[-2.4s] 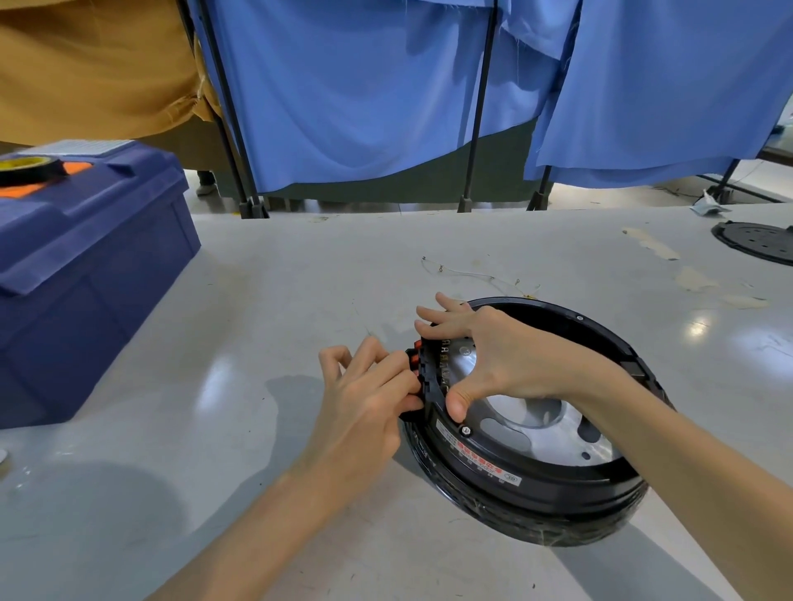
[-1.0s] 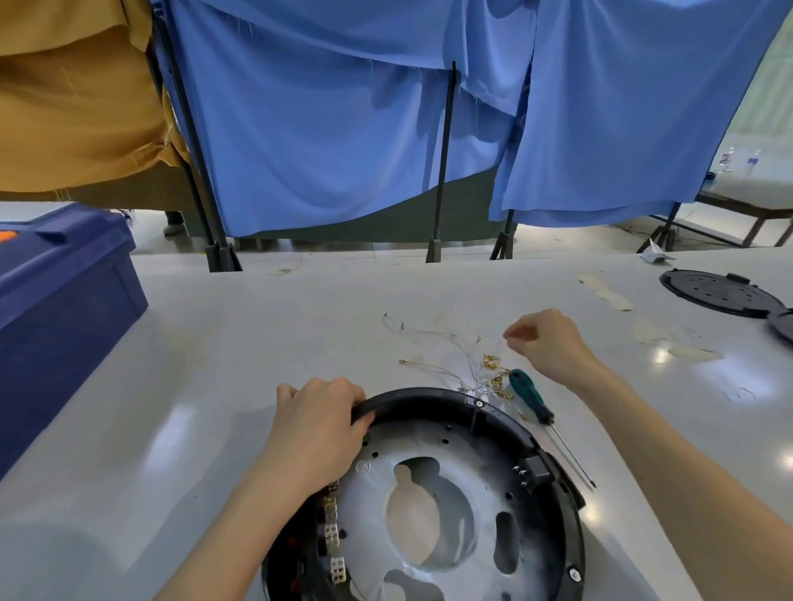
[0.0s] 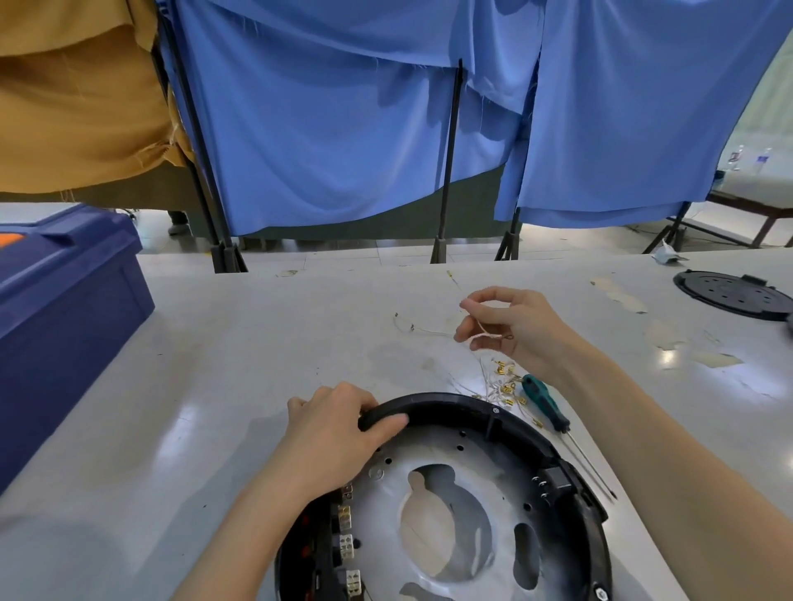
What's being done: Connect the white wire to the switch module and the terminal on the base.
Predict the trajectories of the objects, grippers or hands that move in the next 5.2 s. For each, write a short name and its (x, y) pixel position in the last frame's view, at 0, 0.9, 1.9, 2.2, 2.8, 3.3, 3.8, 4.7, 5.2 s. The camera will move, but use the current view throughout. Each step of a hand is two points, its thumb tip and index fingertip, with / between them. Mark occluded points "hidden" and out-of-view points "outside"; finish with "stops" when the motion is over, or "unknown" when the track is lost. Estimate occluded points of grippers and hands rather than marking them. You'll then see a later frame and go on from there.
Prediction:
round black cooker base: (442, 527) (444, 535) (448, 541) (444, 541) (440, 542) (438, 543) (439, 544) (425, 537) (426, 536)
teal-handled screwdriver: (559, 421) hidden hidden hidden hidden hidden hidden (575, 424) (607, 423)
white wire with brass terminals: (476, 320) (435, 388) (511, 471) (531, 491) (546, 492) (549, 491) (527, 500) (483, 517) (483, 517)
left hand: (409, 401)/(391, 413) (425, 349)/(438, 355) (503, 467)/(507, 480) (518, 480)/(516, 498) (526, 484)/(526, 495) (536, 479)/(529, 489) (543, 481)/(536, 494) (450, 403)/(461, 362) (416, 393)/(441, 388)
right hand: (463, 308)/(462, 310) (448, 359)/(427, 361) (489, 389)/(490, 405) (495, 403)/(487, 397) (499, 402)/(487, 403) (500, 404)/(487, 404) (500, 403)/(486, 405) (550, 380)/(541, 372) (581, 404)/(592, 410)

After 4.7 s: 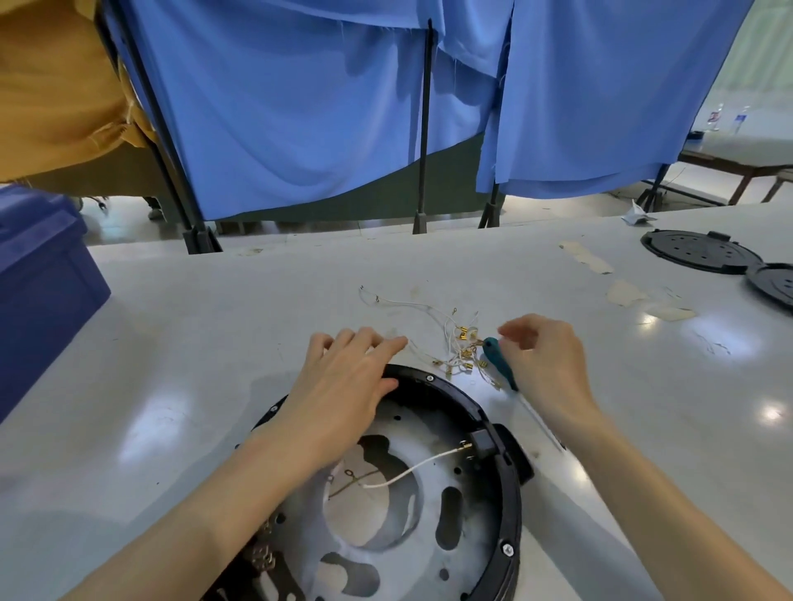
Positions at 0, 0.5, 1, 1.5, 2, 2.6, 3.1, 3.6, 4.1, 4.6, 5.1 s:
teal-handled screwdriver: (511, 377) (546, 374) (542, 393) stops
short white wire with brass terminals: hidden hidden (485, 373) (502, 351) (440, 373) (439, 379) (446, 445) (453, 442) (457, 443) (460, 443) (445, 442)
left hand: (400, 367)/(412, 326) (367, 359)/(394, 353) (367, 362)/(396, 354) (404, 360)/(416, 328) (424, 376)/(436, 387) (436, 390)/(440, 390) (438, 443)/(435, 453) (447, 441)/(445, 451) (450, 441)/(447, 452) (449, 438)/(437, 455) (450, 431)/(447, 446)
right hand: (504, 340)/(496, 333) (538, 362)/(549, 368) (489, 371)/(501, 378) (520, 355)/(530, 363) (451, 375)/(444, 372) (440, 388)/(450, 383) (433, 370)/(420, 369) (435, 370)/(421, 376) stops

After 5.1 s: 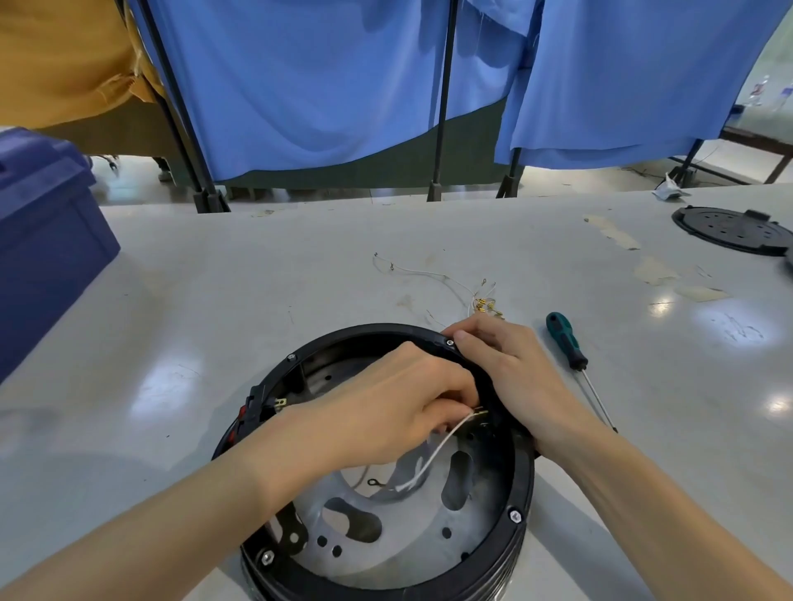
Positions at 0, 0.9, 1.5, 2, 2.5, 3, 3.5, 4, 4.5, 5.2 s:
short white wire with brass terminals: (461, 411) (433, 407) stops
short white wire with brass terminals: hidden hidden hidden hidden hidden (488, 320) (527, 307) (463, 288) (406, 308) (407, 343)
left hand: (466, 400)/(463, 415) (381, 327)/(401, 311) (355, 318)/(395, 305) (377, 318)/(398, 310) (389, 322)/(399, 312) (390, 320)/(400, 310) (402, 326)/(411, 304) (416, 319)/(420, 301) (410, 277)/(437, 287) (417, 305)/(447, 335)
right hand: (457, 334)/(439, 342) (508, 335)/(516, 326) (490, 324)/(494, 319) (519, 289)/(519, 291) (494, 309)/(486, 300) (501, 313)/(501, 316) (554, 283)/(542, 285) (491, 290)/(490, 281) (436, 300)/(422, 297) (426, 292)/(411, 299)

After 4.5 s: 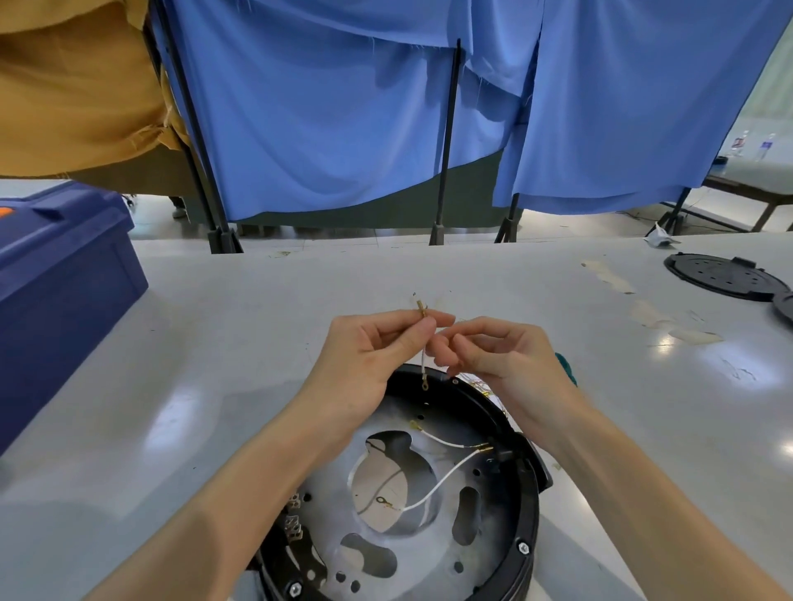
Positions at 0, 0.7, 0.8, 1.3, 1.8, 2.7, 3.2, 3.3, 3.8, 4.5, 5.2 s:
round black cooker base: (396, 492) (396, 492) (396, 492) (396, 492) (396, 492) (403, 510) stops
short white wire with brass terminals: (424, 349) (427, 381) (428, 382) (451, 388) (413, 379) (331, 441) (324, 441) (326, 438) (317, 434) (312, 438) (327, 430)
left hand: (429, 323)/(453, 332) (436, 348)/(463, 376) (437, 351)/(461, 378) (402, 386)/(401, 378) (396, 394)/(397, 382) (312, 383)/(328, 375) (308, 383)/(330, 383) (308, 383)/(330, 383) (308, 382)/(331, 386) (309, 382)/(330, 399) (279, 369)/(310, 382)
right hand: (449, 342)/(438, 339) (444, 337)/(430, 343) (444, 341)/(430, 345) (427, 353)/(422, 354) (404, 397)/(413, 371) (335, 446)/(327, 443) (324, 445)/(319, 442) (326, 439)/(320, 440) (319, 435)/(311, 434) (321, 439)/(307, 437) (303, 450)/(309, 440)

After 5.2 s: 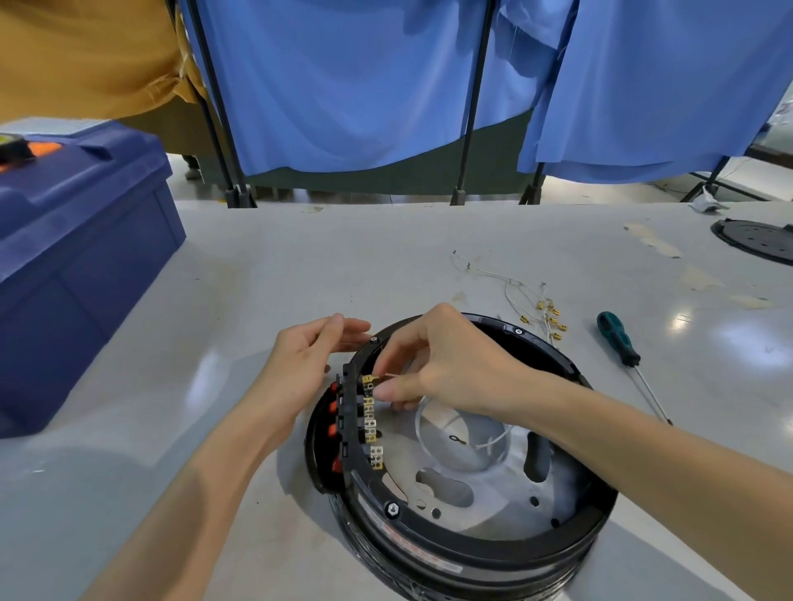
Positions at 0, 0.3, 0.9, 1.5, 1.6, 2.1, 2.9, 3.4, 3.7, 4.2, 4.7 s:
round black cooker base: (463, 454) (462, 453) (461, 453) (457, 434) stops
short white wire with brass terminals: (387, 375) (391, 374) (408, 378) stops
short branched white wire: hidden hidden hidden (544, 327) (543, 327) (539, 322) (488, 255) (472, 249) (461, 257) (433, 256) (409, 280)
left hand: (341, 313)/(370, 328) (344, 321)/(374, 339) (354, 324)/(380, 344) (409, 325)/(424, 313) (409, 325)/(423, 315) (405, 327)/(420, 316) (485, 280)/(475, 269) (460, 254)/(468, 265) (445, 269)/(448, 277) (413, 263)/(416, 273) (393, 295)/(399, 309)
right hand: (374, 389)/(378, 380) (367, 394)/(360, 331) (373, 401)/(361, 335) (529, 308)/(529, 303) (518, 320)/(530, 316) (520, 308)/(528, 312) (499, 235)/(506, 246) (490, 283)/(489, 271) (492, 279)/(489, 276) (512, 285)/(506, 266) (518, 282)/(511, 261)

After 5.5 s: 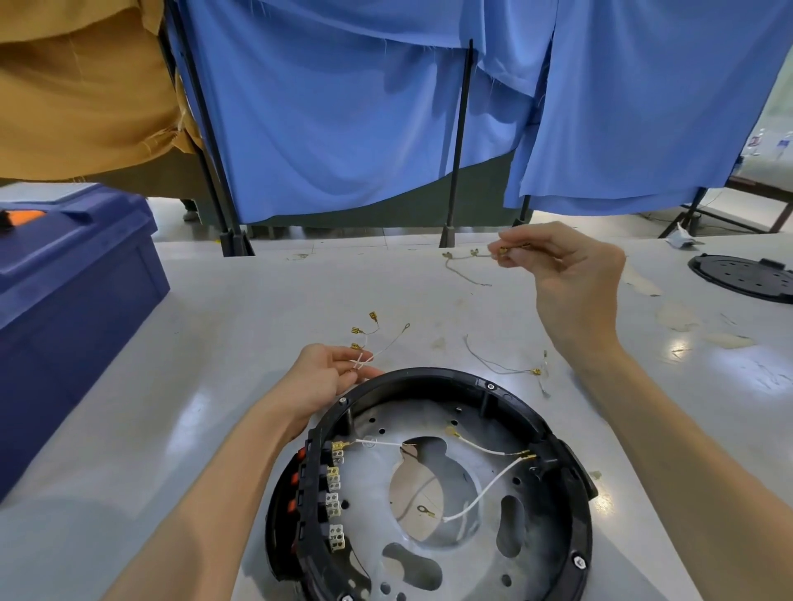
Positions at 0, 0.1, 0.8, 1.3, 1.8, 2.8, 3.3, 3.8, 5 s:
short branched white wire: (367, 347) (365, 345) (366, 377) (366, 377) (366, 377) hidden hidden hidden hidden
long white multi-terminal wire harness: (483, 255) (481, 243) (524, 203) (490, 240) (472, 261) (441, 315) (432, 350) (434, 330) (411, 480)
left hand: (346, 377)/(368, 361) (348, 375)/(367, 358) (351, 380)/(357, 382) (383, 253)/(378, 217) (384, 233)/(405, 249) (369, 358)/(378, 374) (373, 381)/(378, 388) (388, 413)/(389, 419) (357, 377)/(365, 370)
right hand: (518, 250)/(506, 231) (517, 239)/(506, 217) (516, 197)/(519, 201) (476, 229)/(476, 234) (462, 293)/(467, 281) (464, 319)/(418, 332) (461, 348)/(416, 360) (435, 358)/(459, 369) (395, 448)/(393, 447)

